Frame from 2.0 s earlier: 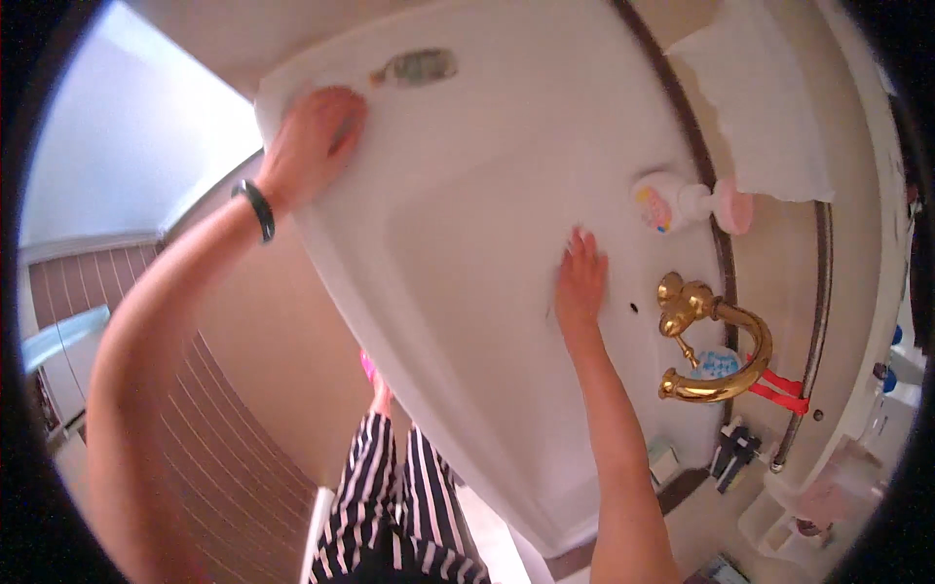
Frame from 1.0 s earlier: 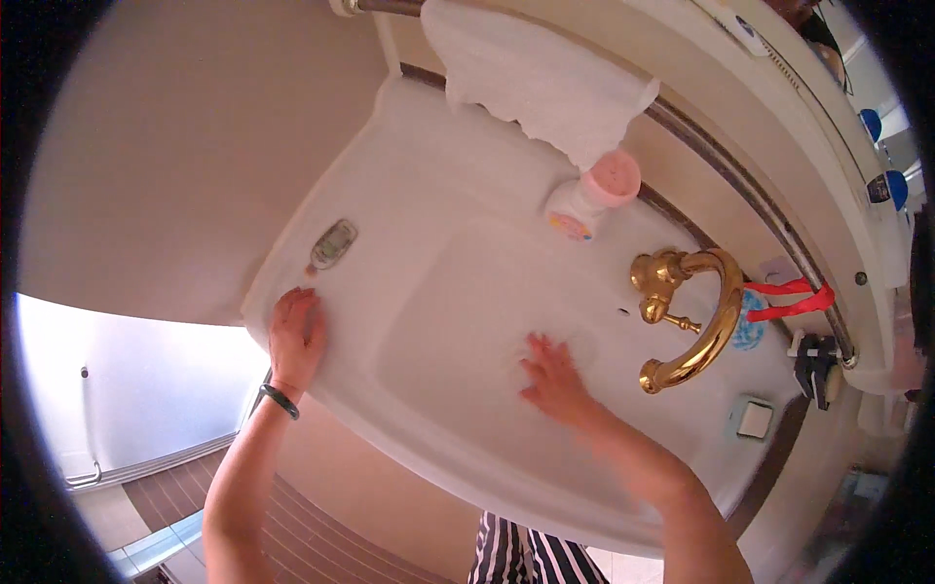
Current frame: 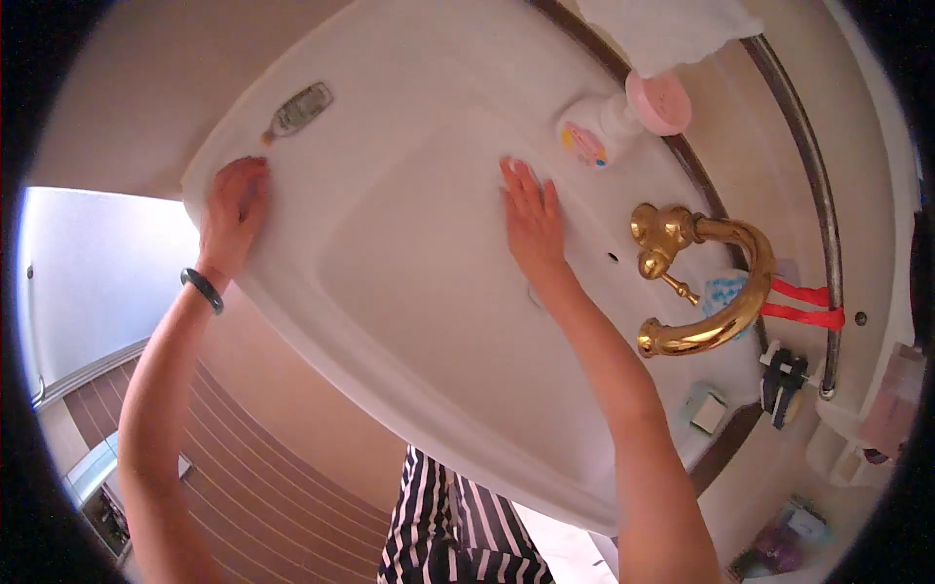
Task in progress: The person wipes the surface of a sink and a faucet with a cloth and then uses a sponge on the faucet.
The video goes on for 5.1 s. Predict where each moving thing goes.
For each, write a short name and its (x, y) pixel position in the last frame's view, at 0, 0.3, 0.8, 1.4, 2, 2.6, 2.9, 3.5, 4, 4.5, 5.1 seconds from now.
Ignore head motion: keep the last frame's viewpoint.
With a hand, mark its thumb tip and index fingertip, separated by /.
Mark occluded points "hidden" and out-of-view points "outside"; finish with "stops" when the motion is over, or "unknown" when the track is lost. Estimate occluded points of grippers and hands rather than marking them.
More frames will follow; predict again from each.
white wiping cloth: (519, 187) (629, 298) (515, 199) (534, 297) (538, 292) (547, 282) (538, 283) (494, 245) (410, 260) (624, 341) (659, 373)
left hand: (257, 188)/(260, 172) (254, 188)/(257, 170) (256, 184)/(258, 159) (252, 183)/(255, 166) (260, 177)/(263, 159) (253, 179)/(257, 163) (257, 176)/(260, 159) (253, 177)/(257, 161) (258, 179)/(261, 162) (265, 177)/(263, 163) (269, 167)/(265, 156)
right hand: (517, 208)/(514, 182) (622, 305)/(629, 278) (529, 223)/(524, 203) (520, 331)/(533, 303) (513, 311)/(531, 288) (551, 293)/(553, 281) (532, 279)/(536, 267) (525, 233)/(518, 199) (391, 291)/(402, 232) (606, 368)/(611, 330) (636, 395)/(641, 359)

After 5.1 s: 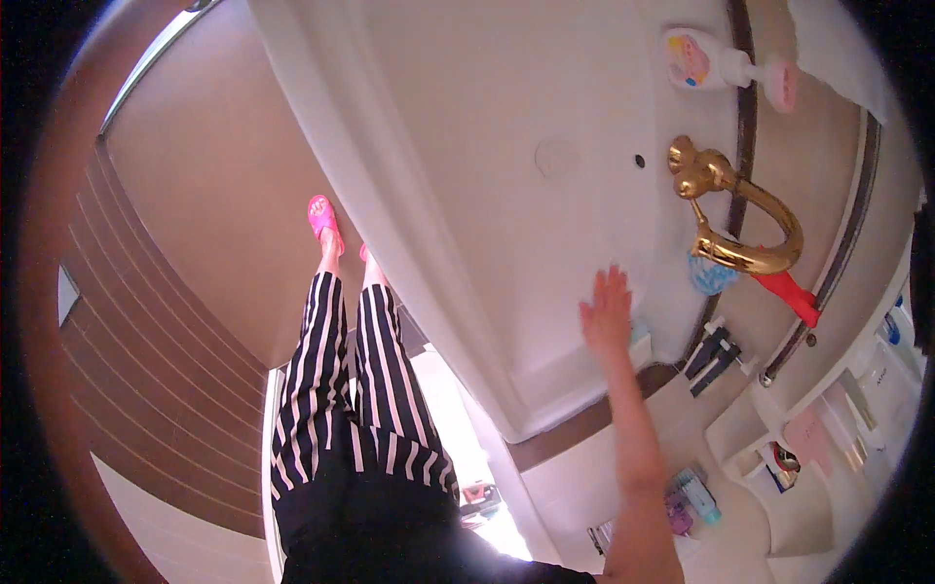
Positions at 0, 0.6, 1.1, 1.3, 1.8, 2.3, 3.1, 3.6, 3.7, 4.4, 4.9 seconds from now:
white wiping cloth: (608, 292) (526, 327) (566, 315) (631, 281) (600, 154) (585, 78) (635, 183) (636, 181) (632, 142) outside outside
right hand: (576, 303)/(594, 271) (508, 329)/(519, 295) (541, 326)/(555, 290) (610, 289)/(614, 256) (592, 176)/(588, 140) (579, 108)/(578, 73) (608, 202)/(637, 173) (608, 200)/(634, 170) (600, 154)/(628, 120) (548, 6)/outside outside

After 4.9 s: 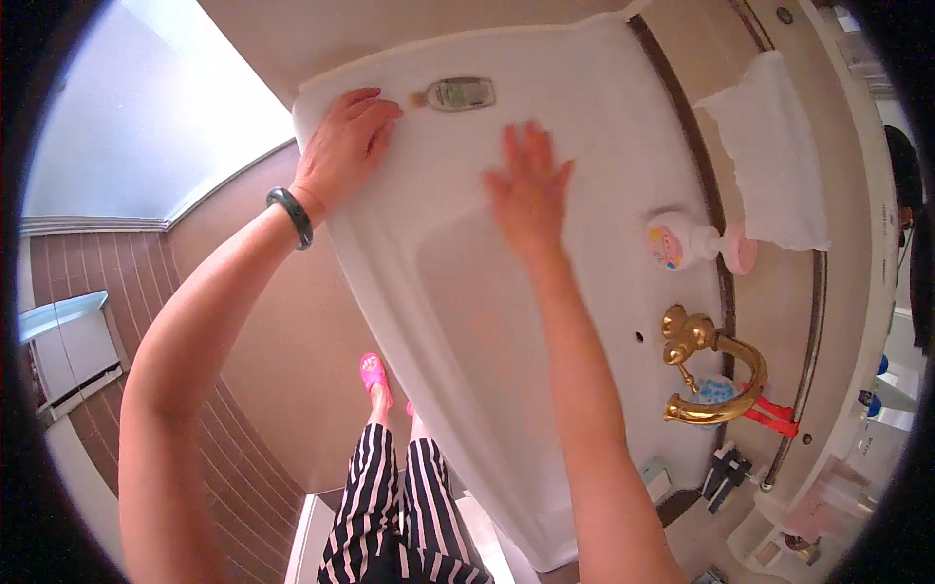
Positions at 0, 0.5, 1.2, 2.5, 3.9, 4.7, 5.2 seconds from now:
white wiping cloth: (526, 155) (506, 104) (542, 433) (514, 350) (596, 310) (566, 233) (585, 374)
small clear bottle with green label: (457, 95) (528, 52) hidden hidden hidden hidden hidden
left hand: (381, 125)/(389, 111) (385, 124)/(401, 93) (376, 116)/(390, 99) (368, 114)/(379, 99) (391, 110)/(391, 106) stops
right hand: (460, 192)/(489, 137) (446, 129)/(474, 86) (521, 446)/(534, 410) (489, 361)/(511, 327) (595, 318)/(592, 290) (530, 249)/(559, 221) (553, 379)/(576, 352)

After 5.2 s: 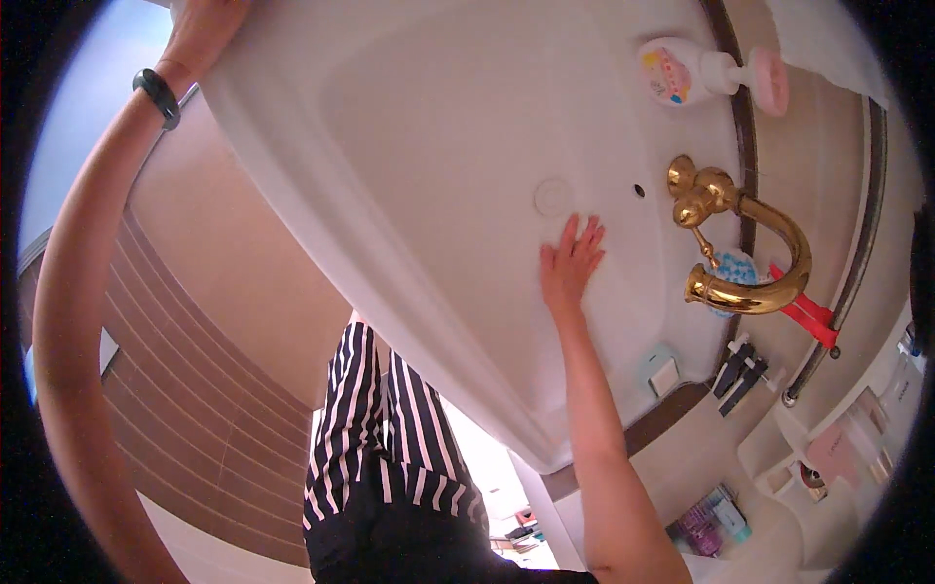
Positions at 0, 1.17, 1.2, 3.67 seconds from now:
white wiping cloth: (576, 241) (505, 293) (486, 272) hidden
right hand: (538, 248)/(562, 215) (470, 303)/(488, 262) (444, 292)/(459, 247) (575, 217)/(573, 197)

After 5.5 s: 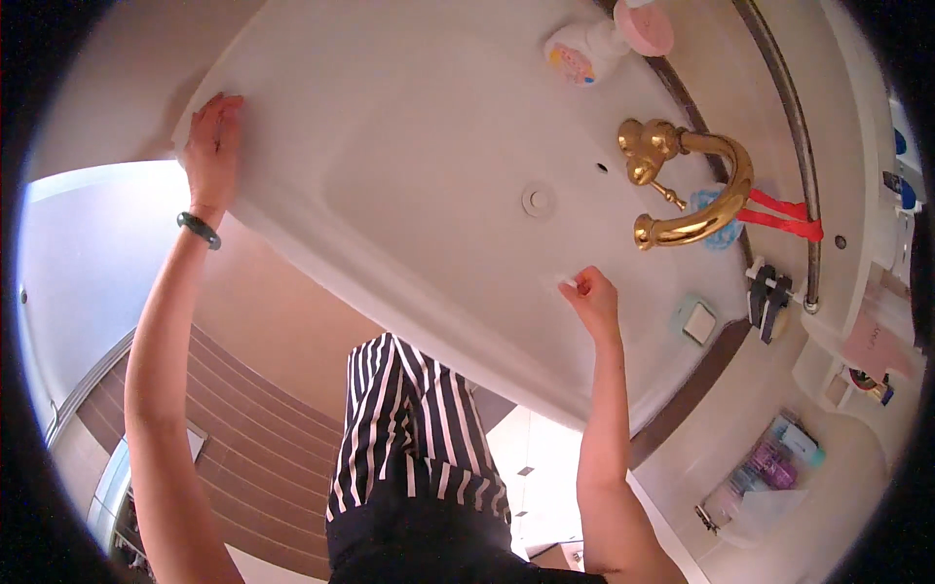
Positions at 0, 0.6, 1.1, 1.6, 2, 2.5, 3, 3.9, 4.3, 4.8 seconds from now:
white wiping cloth: (567, 285) (553, 288) (534, 287) (532, 232) (497, 238) (466, 222) (472, 224) (570, 280) (375, 64) (431, 3)
left hand: (231, 113)/(237, 103) (227, 110)/(234, 96) (227, 114)/(237, 99) (227, 110)/(236, 95) (418, 211)/(403, 176) (406, 181)/(408, 191) (408, 175)/(410, 182) (336, 172)/(349, 152) (218, 137)/(225, 116) (226, 141)/(234, 124)
right hand: (572, 296)/(576, 282) (570, 281)/(576, 279) (544, 265)/(551, 219) (536, 248)/(533, 230) (508, 229)/(488, 215) (533, 245)/(533, 229) (561, 238)/(554, 229) (568, 268)/(568, 278) (384, 159)/(382, 96) (371, 40)/outside

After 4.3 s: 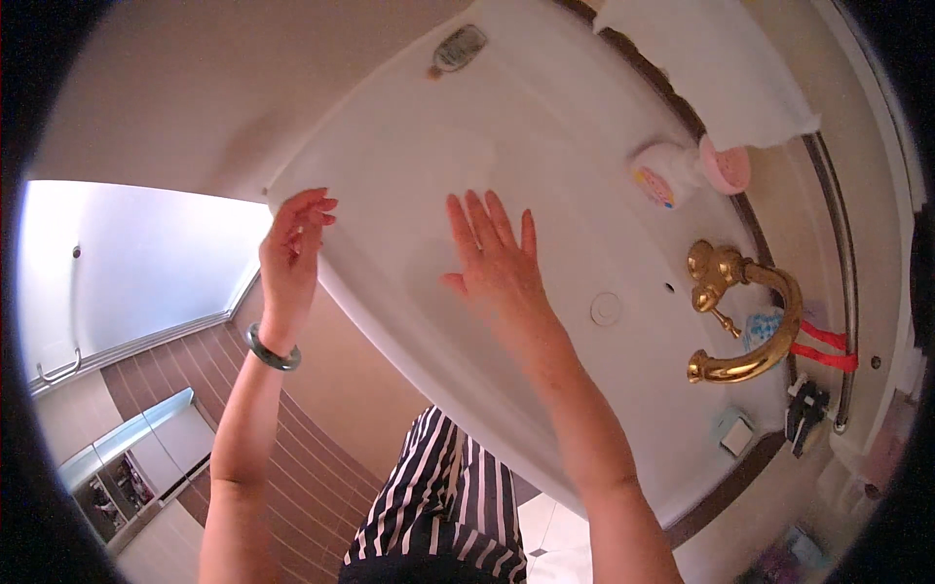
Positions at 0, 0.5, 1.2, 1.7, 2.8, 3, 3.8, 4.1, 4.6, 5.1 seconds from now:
white wiping cloth: (467, 168) (520, 99) (408, 172) (424, 325) (641, 507) (667, 463) (650, 480) (662, 489) (572, 420) (603, 419)
left hand: (313, 214)/(320, 194) (318, 213)/(327, 199) (308, 226)/(310, 210) (301, 198)/(310, 184) (299, 138)/(303, 125) (291, 133)/(296, 121) (277, 128)/(286, 116) (292, 136)/(299, 123) (338, 192)/(347, 181) (354, 201)/(356, 192)
right hand: (469, 261)/(473, 203) (462, 130)/(500, 86) (379, 189)/(396, 147) (407, 353)/(410, 315) (611, 524)/(639, 505) (633, 475)/(661, 453) (629, 481)/(650, 459) (640, 501)/(663, 485) (561, 414)/(562, 407) (612, 400)/(601, 405)

